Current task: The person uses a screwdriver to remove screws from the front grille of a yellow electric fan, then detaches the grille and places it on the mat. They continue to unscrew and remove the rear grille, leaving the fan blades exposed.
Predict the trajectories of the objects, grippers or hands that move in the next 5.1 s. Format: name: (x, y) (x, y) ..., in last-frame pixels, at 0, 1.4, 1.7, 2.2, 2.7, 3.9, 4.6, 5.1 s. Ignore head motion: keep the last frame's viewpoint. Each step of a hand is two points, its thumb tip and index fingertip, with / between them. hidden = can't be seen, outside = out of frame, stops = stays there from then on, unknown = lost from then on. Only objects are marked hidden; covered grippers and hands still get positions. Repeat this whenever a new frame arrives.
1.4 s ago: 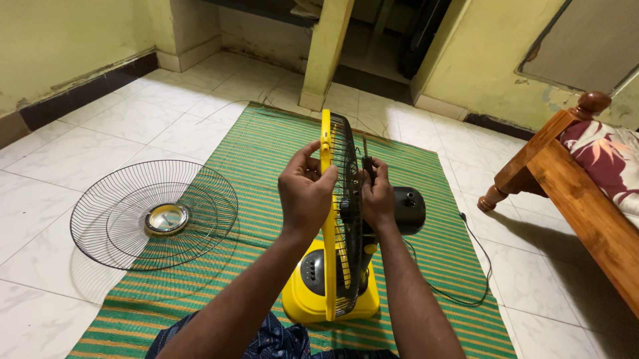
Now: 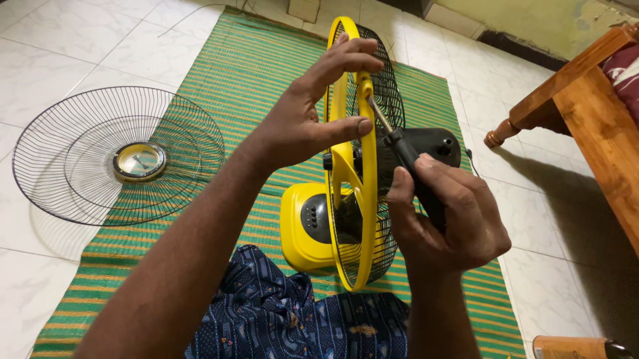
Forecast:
black-handled screwdriver: (401, 148) (382, 150) (383, 156) (388, 153) (386, 148) (423, 63) (389, 77) (396, 78)
yellow plastic rim ring: (352, 155) (351, 162) (352, 166) (349, 170) (347, 179) (360, 176) (364, 165) (351, 186)
left hand: (373, 132)/(378, 70) (373, 134)/(381, 73) (373, 134)/(381, 73) (371, 135)/(380, 76) (371, 138)/(378, 77) (374, 100)/(356, 47) (370, 91)/(341, 52) (348, 91)/(315, 54)
right hand: (405, 164)/(424, 162) (370, 162)/(394, 141) (368, 167)/(386, 137) (379, 163)/(400, 142) (378, 164)/(398, 123) (413, 85)/(416, 66) (383, 89)/(394, 67) (388, 93)/(397, 70)

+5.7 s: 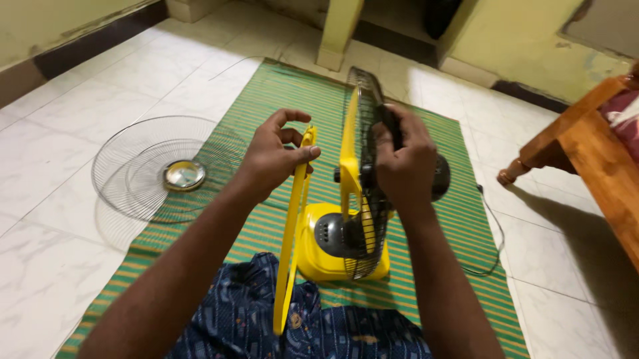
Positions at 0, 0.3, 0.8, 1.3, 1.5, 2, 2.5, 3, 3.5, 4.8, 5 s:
black-handled screwdriver: (388, 118) (389, 124) (242, 175) (150, 221) (146, 266) (135, 266) (184, 242) (406, 263) (444, 235) hidden hidden
yellow plastic rim ring: (295, 229) (255, 194) (167, 164) outside outside (53, 274) stops
yellow and black table fan: (365, 197) (365, 197) (365, 197) (365, 197) (365, 197) (365, 197) (365, 197) (365, 197) (365, 197) (368, 177) (368, 177)
left hand: (318, 149)/(309, 119) (243, 138)/(233, 103) (27, 158)/outside outside outside (63, 337)/(40, 322) (154, 268)/(164, 264) (286, 219)/(288, 209) (362, 193)/(329, 142) (393, 193)/(389, 149) (394, 194)/(389, 153)
right hand: (382, 125)/(389, 108) (375, 139)/(386, 120) (238, 196)/(238, 171) (154, 227)/(142, 220) (144, 266)/(136, 259) (134, 277)/(130, 264) (178, 262)/(177, 246) (388, 277)/(392, 258) (448, 225)/(444, 221) (365, 216)/(377, 201) (364, 217)/(375, 203)

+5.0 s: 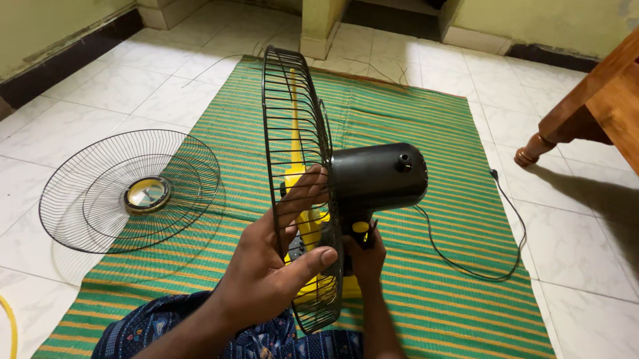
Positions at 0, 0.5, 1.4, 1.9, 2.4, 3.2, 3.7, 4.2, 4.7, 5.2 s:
yellow and black table fan: (334, 199) (351, 199) (403, 194) (378, 180) (390, 181) (458, 158) (393, 160) (368, 159) (372, 155) (372, 155)
left hand: (329, 257)/(323, 191) (350, 289)/(349, 191) (359, 173)/(385, 124) (322, 149)/(345, 103) (350, 146)/(363, 100) (391, 140)/(408, 94) (365, 129)/(374, 88) (338, 134)/(334, 100) (203, 240)/(171, 214) (187, 253)/(179, 244)
right hand: (346, 238)/(360, 220) (367, 233)/(383, 223) (403, 235)/(431, 236) (393, 230)/(421, 222) (379, 225)/(419, 221) (427, 183)/(457, 183) (381, 194)/(408, 182) (392, 210)/(405, 204) (339, 269)/(334, 253) (321, 300)/(319, 275)

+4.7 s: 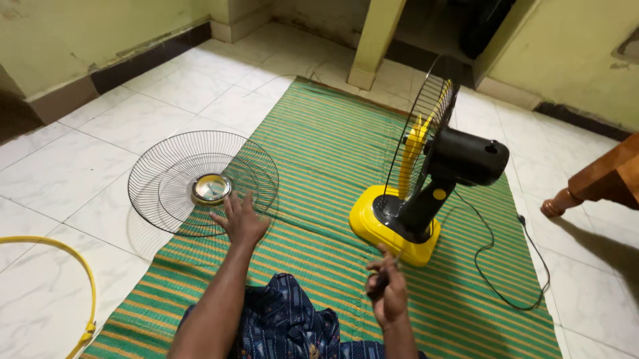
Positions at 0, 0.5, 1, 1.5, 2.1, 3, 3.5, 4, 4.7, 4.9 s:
black-handled screwdriver: (380, 280) (380, 287) (362, 309) (360, 300) (385, 303) (442, 328) (458, 329) (395, 289) (392, 295) (385, 300)
round black wire front grille: (210, 187) (210, 187) (209, 187) (214, 179) (277, 236) (327, 301) (339, 313) (341, 320) stops
left hand: (268, 221)/(246, 194) (244, 233)/(238, 224) (237, 224)/(242, 223) (230, 204)/(237, 200) (186, 342)/(189, 320) (299, 265)/(289, 225) (305, 242)/(293, 217) (310, 249)/(305, 222) (322, 281)/(335, 263) (326, 295)/(335, 270)
right hand: (392, 260)/(385, 248) (373, 285)/(370, 265) (370, 297)/(357, 281) (366, 287)/(358, 272) (395, 284)/(374, 271) (446, 325)/(427, 292) (475, 313)/(458, 300) (387, 295)/(404, 273) (390, 301)/(409, 299) (384, 301)/(402, 295)

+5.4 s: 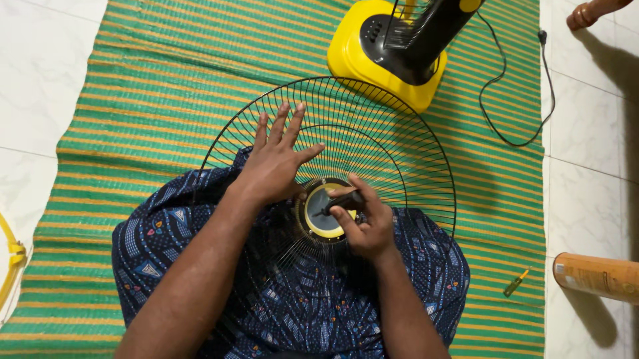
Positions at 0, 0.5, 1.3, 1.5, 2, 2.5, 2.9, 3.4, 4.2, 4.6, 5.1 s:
black-handled screwdriver: (341, 202) (346, 227) (337, 230) (336, 233) (330, 238) (328, 240) (330, 240) (335, 235) (342, 228) (347, 228) (411, 210)
left hand: (301, 198)/(323, 148) (297, 207)/(321, 153) (299, 207)/(320, 154) (299, 207)/(321, 154) (298, 200)/(322, 154) (301, 207)/(325, 156) (333, 214)/(351, 195) (332, 243)/(356, 233) (328, 255)/(348, 235) (335, 250)/(345, 220) (333, 213)/(343, 188)
right hand: (334, 208)/(354, 173) (335, 227)/(361, 206) (325, 232)/(346, 215) (318, 237)/(341, 219) (312, 245)/(332, 224) (312, 247)/(339, 218) (319, 244)/(369, 212) (331, 228)/(374, 190) (323, 234)/(363, 186) (331, 228)/(362, 188) (407, 211)/(443, 193)

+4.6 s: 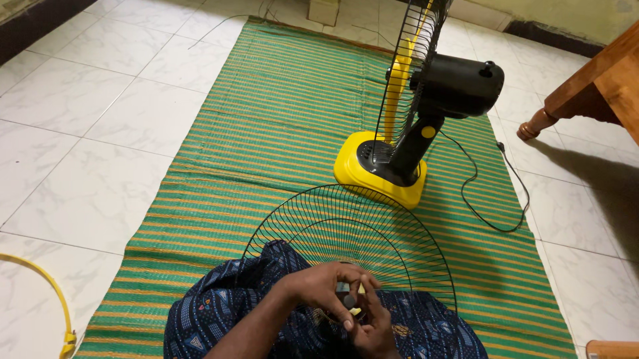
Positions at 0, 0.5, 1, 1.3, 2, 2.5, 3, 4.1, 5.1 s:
black-handled screwdriver: (357, 311) (410, 291) (395, 289) (395, 291) (392, 293) (384, 291) hidden (398, 290) (394, 288)
left hand: (348, 325)/(353, 299) (345, 299)/(351, 275) (336, 320)/(357, 280) (337, 319)/(357, 279) (337, 320)/(358, 279) (350, 310)/(372, 271) (371, 293)/(389, 269) (341, 317)/(363, 265) (340, 318)/(361, 262)
right hand: (344, 312)/(367, 274) (407, 292)/(433, 274) (388, 290)/(411, 276) (384, 290)/(407, 279) (379, 291)/(403, 284) (370, 294)/(400, 276) (369, 296)/(408, 267) (386, 291)/(403, 277) (382, 291)/(400, 271)

